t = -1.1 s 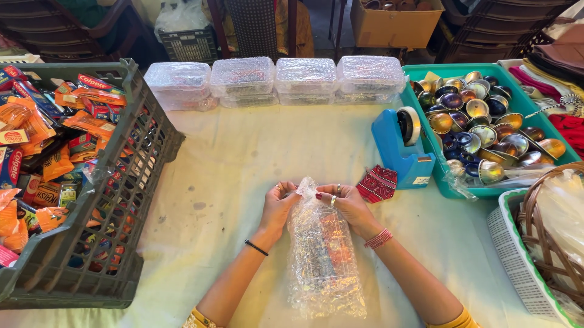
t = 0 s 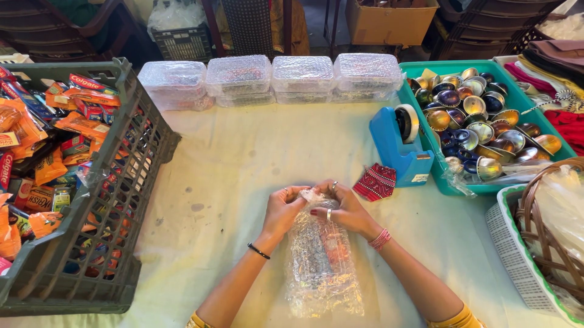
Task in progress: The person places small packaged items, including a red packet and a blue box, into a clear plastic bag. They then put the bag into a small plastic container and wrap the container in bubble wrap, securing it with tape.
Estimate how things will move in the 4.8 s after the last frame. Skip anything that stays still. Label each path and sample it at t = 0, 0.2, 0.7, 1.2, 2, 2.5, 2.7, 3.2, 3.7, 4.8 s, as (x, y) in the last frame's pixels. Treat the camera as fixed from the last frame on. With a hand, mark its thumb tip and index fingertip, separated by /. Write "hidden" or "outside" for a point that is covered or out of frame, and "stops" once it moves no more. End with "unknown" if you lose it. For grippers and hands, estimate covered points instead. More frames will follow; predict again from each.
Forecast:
bubble-wrapped plastic container: (322, 255) (320, 254) (318, 245) (319, 241) (315, 245) (317, 243) (317, 243) (319, 243) (320, 244) (318, 226)
strip of clear tape: hidden hidden hidden hidden hidden hidden hidden (418, 145) (424, 137) (401, 173)
left hand: (306, 197)/(311, 190) (305, 195)/(314, 189) (315, 202)/(312, 188) (313, 199)/(308, 184) (306, 188)/(307, 189) (308, 191)/(307, 187) (310, 192)/(307, 187) (311, 194)/(307, 188) (312, 195)/(309, 190) (299, 188)/(287, 177)
right hand: (313, 211)/(313, 196) (316, 206)/(317, 193) (320, 197)/(321, 176) (325, 205)/(312, 192) (319, 221)/(312, 206) (419, 144)/(424, 137) (422, 149)/(426, 150) (426, 147)/(427, 148) (430, 146)/(429, 143) (406, 172)/(406, 172)

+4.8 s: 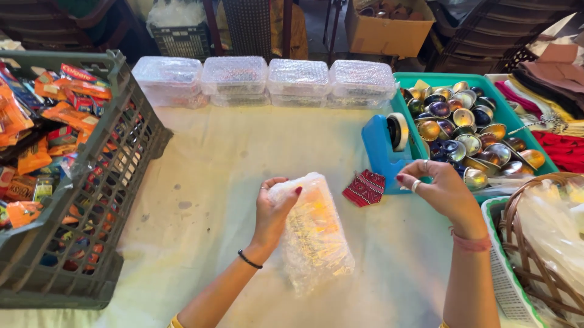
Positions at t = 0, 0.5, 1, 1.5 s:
bubble-wrapped plastic container: (313, 231) (324, 234) stops
strip of clear tape: (398, 181) (324, 197) (322, 203) hidden
left hand: (296, 192)/(284, 180) (316, 204)/(300, 184) (322, 209)/(305, 189) (325, 217)/(311, 192)
right hand: (403, 180)/(403, 180) (335, 202)/(328, 196) (327, 206)/(328, 191) (330, 208)/(338, 188)

